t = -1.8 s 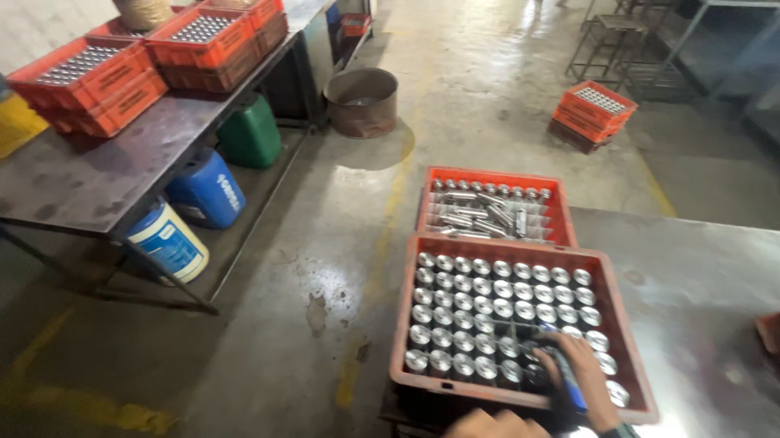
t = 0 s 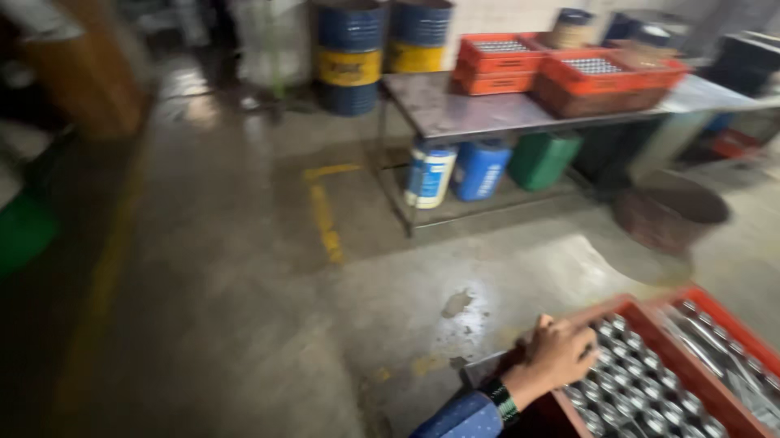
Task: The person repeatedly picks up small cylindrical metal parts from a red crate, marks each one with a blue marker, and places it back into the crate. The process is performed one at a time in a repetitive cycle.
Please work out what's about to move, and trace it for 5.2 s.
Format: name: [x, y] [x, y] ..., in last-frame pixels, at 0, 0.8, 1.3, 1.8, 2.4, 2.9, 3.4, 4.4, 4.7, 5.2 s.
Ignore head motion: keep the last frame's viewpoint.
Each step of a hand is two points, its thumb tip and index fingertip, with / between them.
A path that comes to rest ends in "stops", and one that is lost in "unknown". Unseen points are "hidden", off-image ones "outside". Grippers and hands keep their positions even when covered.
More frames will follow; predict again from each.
left hand: [624, 341]/[607, 341] [719, 359]/[718, 325] outside outside [704, 358]/[715, 361] [684, 335]/[776, 352] [606, 345]/[622, 296] [647, 380]/[656, 322] [654, 400]/[657, 339] [630, 381]/[630, 360]
right hand: [613, 406]/[617, 397] [699, 435]/[705, 435] [685, 433]/[695, 418] [668, 406]/[700, 408] [658, 417]/[689, 419] [656, 436]/outside outside outside outside outside

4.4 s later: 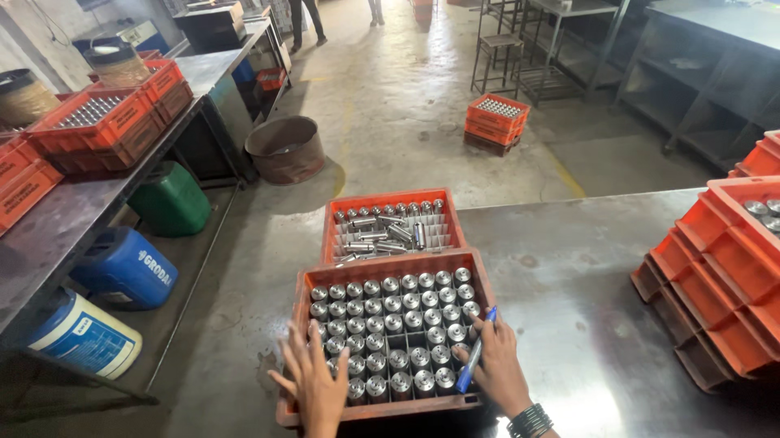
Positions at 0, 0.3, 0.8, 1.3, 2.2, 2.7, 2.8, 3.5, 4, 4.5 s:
blue marker: [475, 350] [481, 354] [467, 346] [389, 320] [307, 310] [319, 316] [323, 319] [329, 323] [327, 324] [333, 331]
left hand: [351, 336]/[310, 302] [368, 339]/[324, 307] [352, 340]/[337, 327] [383, 339]/[377, 330] [320, 317]/[329, 319] [320, 325]/[327, 322] [326, 328]/[329, 330] [329, 334]/[327, 325] [324, 337]/[328, 332] [327, 344]/[329, 339]
right hand: [449, 346]/[471, 301] [455, 352]/[473, 315] [468, 349]/[464, 311] [400, 335]/[385, 309] [351, 342]/[349, 314] [355, 354]/[356, 318] [359, 356]/[363, 319] [360, 360]/[359, 326] [360, 363]/[358, 329] [344, 350]/[337, 318]

